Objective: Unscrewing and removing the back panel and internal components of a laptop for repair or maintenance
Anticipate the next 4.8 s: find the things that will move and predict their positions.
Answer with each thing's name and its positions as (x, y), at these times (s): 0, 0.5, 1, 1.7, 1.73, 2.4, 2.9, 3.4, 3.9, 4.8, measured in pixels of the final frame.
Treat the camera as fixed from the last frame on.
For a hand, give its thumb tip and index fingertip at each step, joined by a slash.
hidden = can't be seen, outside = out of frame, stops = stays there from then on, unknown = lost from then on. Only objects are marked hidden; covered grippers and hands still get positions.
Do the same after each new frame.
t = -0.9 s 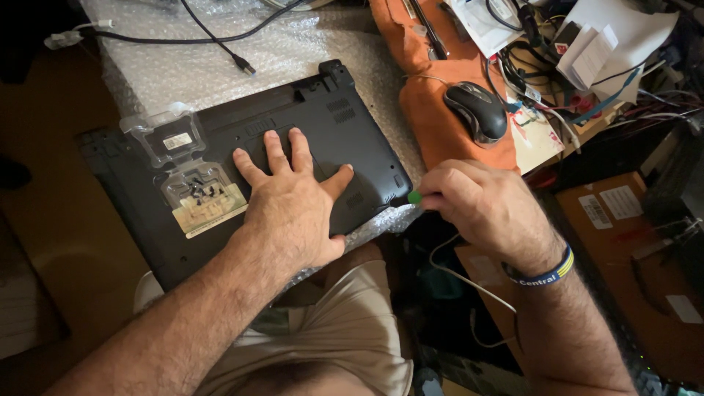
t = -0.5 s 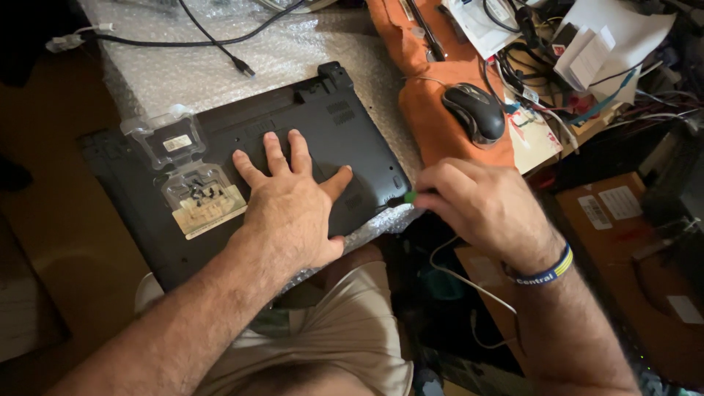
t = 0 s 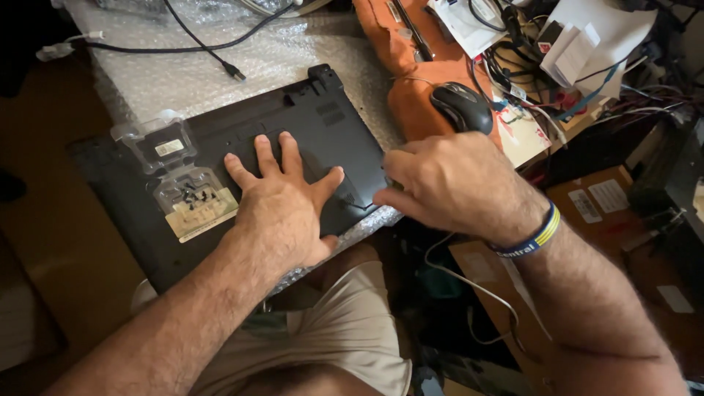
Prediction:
green-handled screwdriver: (388, 191) (385, 193) (390, 195) (394, 193) (394, 192) (387, 202) (392, 202) (394, 198) (388, 201) (383, 208)
left hand: (336, 245)/(338, 170) (337, 247)/(337, 171) (336, 248)/(338, 171) (366, 217)/(344, 153) (366, 217)/(343, 154) (376, 212)/(344, 153) (372, 219)/(345, 154) (367, 220)/(345, 155) stops
right hand: (377, 200)/(396, 172) (376, 203)/(400, 182) (382, 204)/(405, 182) (396, 202)/(399, 182) (395, 203)/(401, 183) (379, 212)/(405, 188) (387, 212)/(404, 183) (388, 212)/(412, 178) (380, 205)/(414, 185) (376, 205)/(413, 189)

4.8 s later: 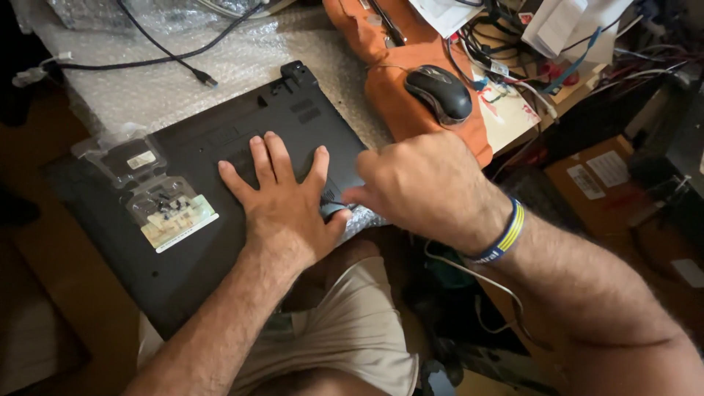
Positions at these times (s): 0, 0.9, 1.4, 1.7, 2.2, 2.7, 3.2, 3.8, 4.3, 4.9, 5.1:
green-handled screwdriver: (353, 200) (359, 195) (367, 179) (362, 181) (372, 181) (329, 232) (326, 227) (305, 228) (300, 235) (293, 235) (291, 235)
left hand: (346, 215)/(319, 149) (330, 228)/(297, 156) (257, 250)/(260, 217) (264, 261)/(268, 230) (269, 264)/(274, 236) (265, 262)/(271, 236) (268, 261)/(271, 235) (270, 268)/(275, 239) (273, 270)/(275, 238) (271, 268)/(272, 238) (268, 264)/(269, 235)
right hand: (346, 198)/(382, 178) (351, 198)/(381, 171) (358, 197)/(387, 167) (349, 199)/(368, 167) (365, 196)/(390, 167) (329, 245)/(337, 222) (326, 239)/(336, 219) (304, 243)/(324, 216) (296, 251)/(322, 217) (290, 234)/(312, 224) (280, 239)/(306, 222)

